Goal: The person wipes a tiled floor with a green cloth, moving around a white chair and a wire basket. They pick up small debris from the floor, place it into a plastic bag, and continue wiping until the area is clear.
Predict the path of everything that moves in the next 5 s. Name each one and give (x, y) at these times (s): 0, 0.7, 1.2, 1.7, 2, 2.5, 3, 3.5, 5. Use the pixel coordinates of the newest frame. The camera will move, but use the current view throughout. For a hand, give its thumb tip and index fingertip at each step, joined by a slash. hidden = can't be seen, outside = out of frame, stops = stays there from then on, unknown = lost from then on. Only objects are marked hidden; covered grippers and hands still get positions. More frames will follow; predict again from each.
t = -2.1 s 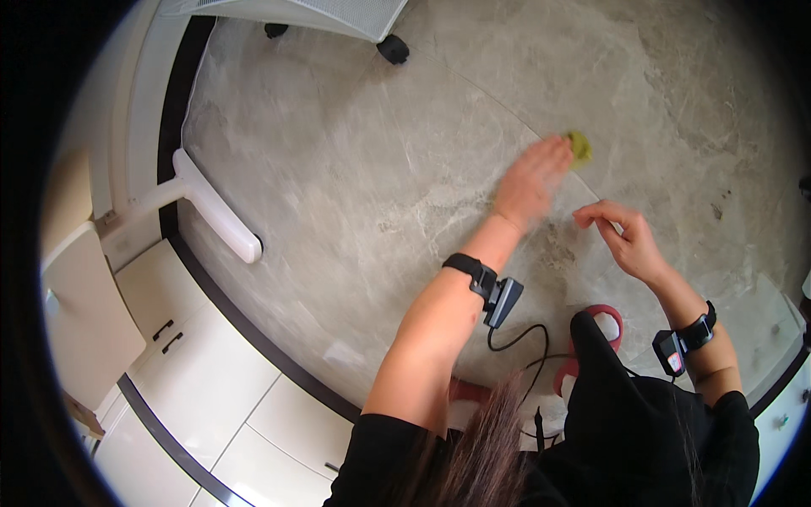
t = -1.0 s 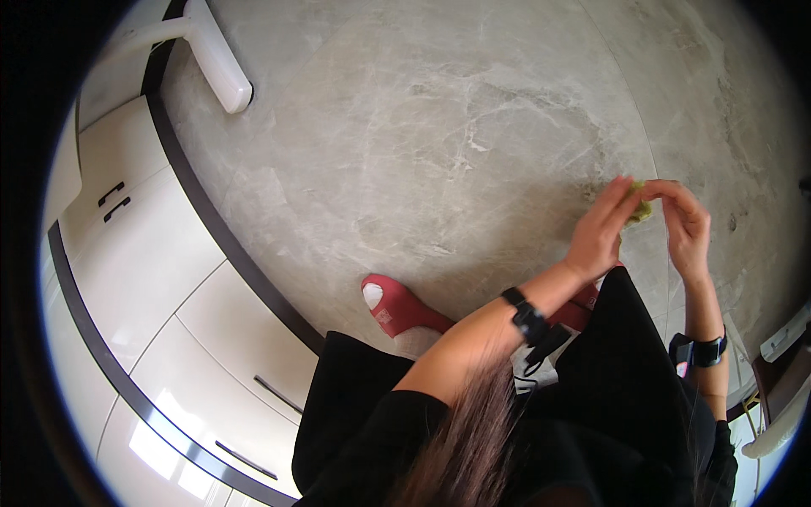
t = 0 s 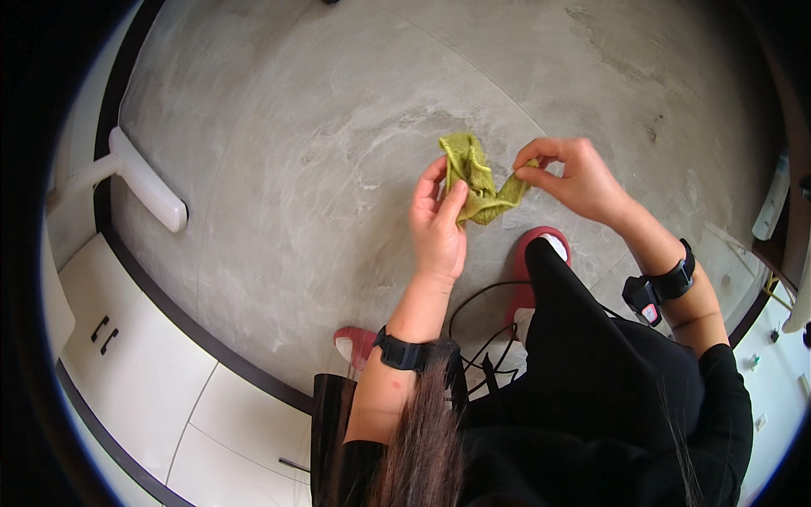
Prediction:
green cloth: (479, 181) (554, 156) (513, 64) (451, 127) (444, 122) (388, 139) (205, 333) (305, 348) (431, 252)
left hand: (457, 178)/(450, 154) (453, 162)/(449, 141) (344, 100)/(345, 61) (362, 130)/(362, 135) (376, 123)/(353, 121) (354, 144)/(341, 122) (221, 373)/(194, 361) (292, 349)/(282, 345) (468, 256)/(441, 226)
right hand: (523, 175)/(524, 170) (642, 142)/(637, 127) (627, 65)/(610, 60) (540, 117)/(536, 121) (521, 96)/(516, 92) (536, 105)/(524, 102) (434, 189)/(421, 189) (452, 154)/(441, 155) (428, 167)/(427, 165)

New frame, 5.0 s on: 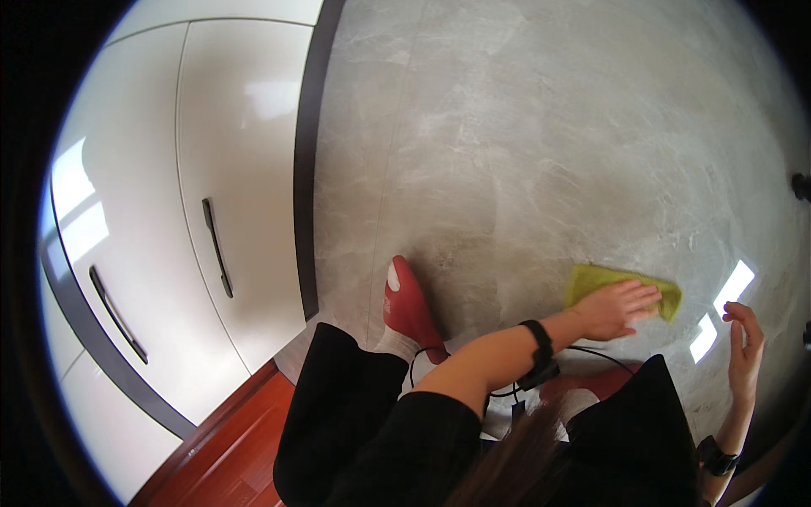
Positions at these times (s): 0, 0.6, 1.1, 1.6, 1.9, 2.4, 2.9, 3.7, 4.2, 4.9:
green cloth: (621, 292) (597, 157) (570, 194) (707, 191) (697, 266) (639, 65) (716, 294) (709, 148) (683, 291) (736, 287)
left hand: (634, 331)/(656, 302) (632, 182)/(632, 137) (575, 206)/(579, 171) (719, 218)/(733, 186) (696, 291)/(718, 274) (661, 71)/(654, 34) (712, 314)/(734, 307) (710, 162)/(733, 148) (669, 301)/(694, 296) (733, 293)/(749, 277)
right hand: (734, 319)/(727, 309) (727, 336)/(726, 323) (722, 340)/(720, 330) (729, 320)/(726, 312) (731, 326)/(729, 317) (620, 410)/(620, 398) (582, 425)/(582, 409) unknown

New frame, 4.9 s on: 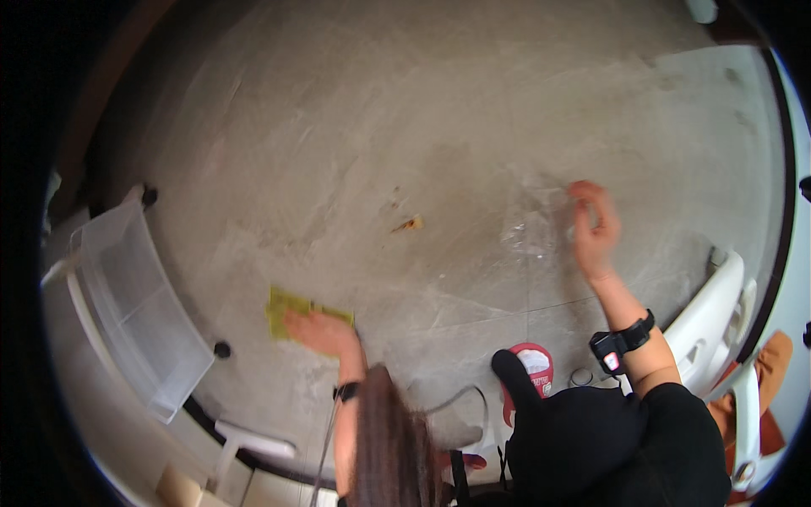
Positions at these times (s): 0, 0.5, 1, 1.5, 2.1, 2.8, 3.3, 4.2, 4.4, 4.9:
green cloth: (307, 316) (428, 183) (476, 189) (332, 174) (404, 130) (621, 136) (400, 53) (259, 251) (277, 278) (515, 245)
orange-brown wrapper scrap: (408, 224) (474, 212) (575, 244) stops
left hand: (311, 313)/(288, 311) (451, 201)/(437, 160) (496, 196)/(476, 158) (344, 159)/(312, 143) (412, 141)/(400, 109) (625, 158)/(643, 144) (407, 52)/(385, 32) (267, 254)/(247, 233) (291, 278)/(265, 264) (525, 259)/(530, 227)
right hand: (582, 206)/(576, 191) (592, 185)/(593, 164) (680, 235)/(686, 209) (674, 249)/(682, 231) (656, 193)/(670, 177) (652, 201)/(665, 184) (651, 204)/(665, 185) (664, 195)/(675, 181) (673, 178)/(677, 164) (623, 214)/(634, 186)

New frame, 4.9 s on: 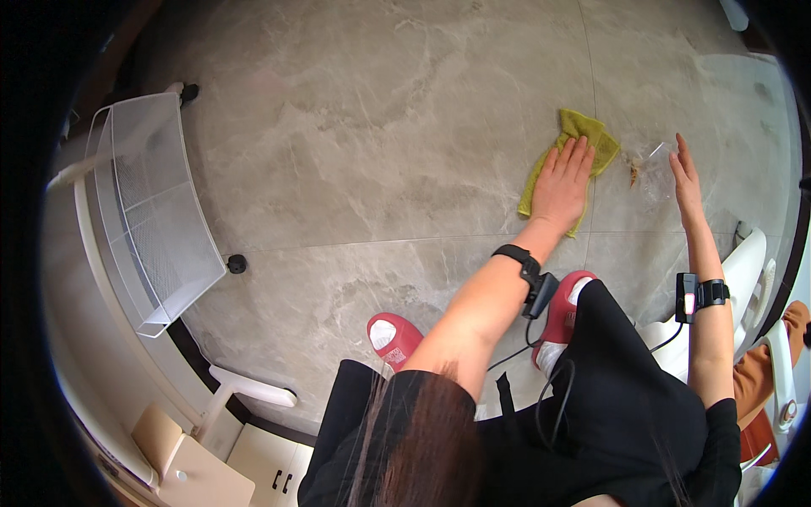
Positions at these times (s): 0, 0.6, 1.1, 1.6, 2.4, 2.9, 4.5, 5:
green cloth: (573, 165) (392, 146) (427, 130) (467, 115) (467, 116) (466, 117) (544, 135) (544, 135)
clear plastic bag: (655, 167) (650, 177) (666, 211) hidden hidden (652, 195) (656, 193) hidden
left hand: (582, 181)/(588, 148) (388, 140)/(361, 119) unknown
right hand: (671, 151)/(677, 133) (653, 168)/(654, 149) (677, 179)/(676, 163) (612, 221)/(624, 216) (590, 174)/(600, 171) (636, 166)/(644, 182) (629, 171)/(622, 164) (631, 176)/(624, 170)

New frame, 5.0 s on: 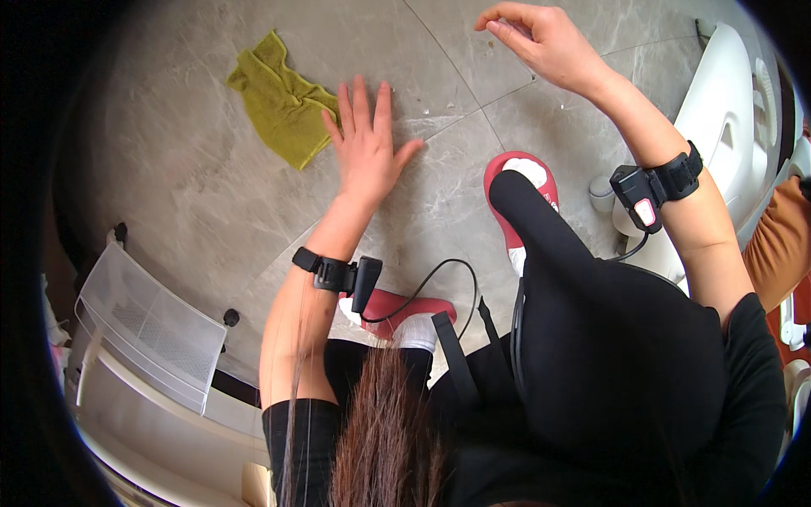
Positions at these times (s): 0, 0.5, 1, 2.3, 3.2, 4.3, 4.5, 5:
clear plastic bag: hidden hidden hidden (553, 52) (543, 26) (606, 56) (551, 44) (558, 56)
orange-brown wrapper scrap: hidden hidden hidden hidden outside (517, 35) (517, 35) (534, 43)
left hand: (418, 152)/(400, 90) (442, 273)/(469, 257) (377, 82)/(377, 42) (427, 79)/(425, 71) (433, 38)/(431, 22) (434, 58)/(433, 54) (433, 57)/(432, 55) (434, 45)/(422, 41)
right hand: (491, 29)/(483, 26) (546, 40)/(536, 34) (537, 35)/(528, 28) (525, 14)/(512, 14) outside/(469, 1) (575, 18)/(583, 33) (532, 31)/(537, 32) (515, 20)/(513, 29)

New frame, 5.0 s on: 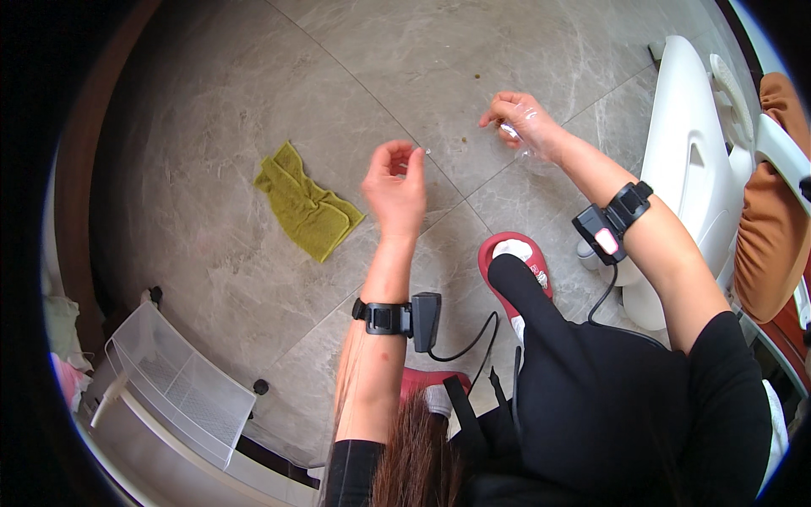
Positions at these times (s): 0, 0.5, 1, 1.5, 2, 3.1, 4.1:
clear plastic bag: (528, 136) (522, 158) hidden hidden hidden (494, 151) (533, 162)
orange-brown wrapper scrap: (506, 129) hidden hidden hidden hidden (479, 128) (496, 150)
left hand: (422, 148)/(412, 146) (469, 153)/(458, 131) (418, 189)/(411, 187) (432, 183)/(427, 181) (429, 187)/(425, 185) (425, 197)/(421, 188) (478, 178)/(478, 168)
right hand: (487, 111)/(487, 119) (466, 119)/(480, 145) (480, 81)/(483, 72) (473, 84)/(476, 81) (472, 93)/(477, 85) (460, 140)/(463, 133) (482, 134)/(486, 152)

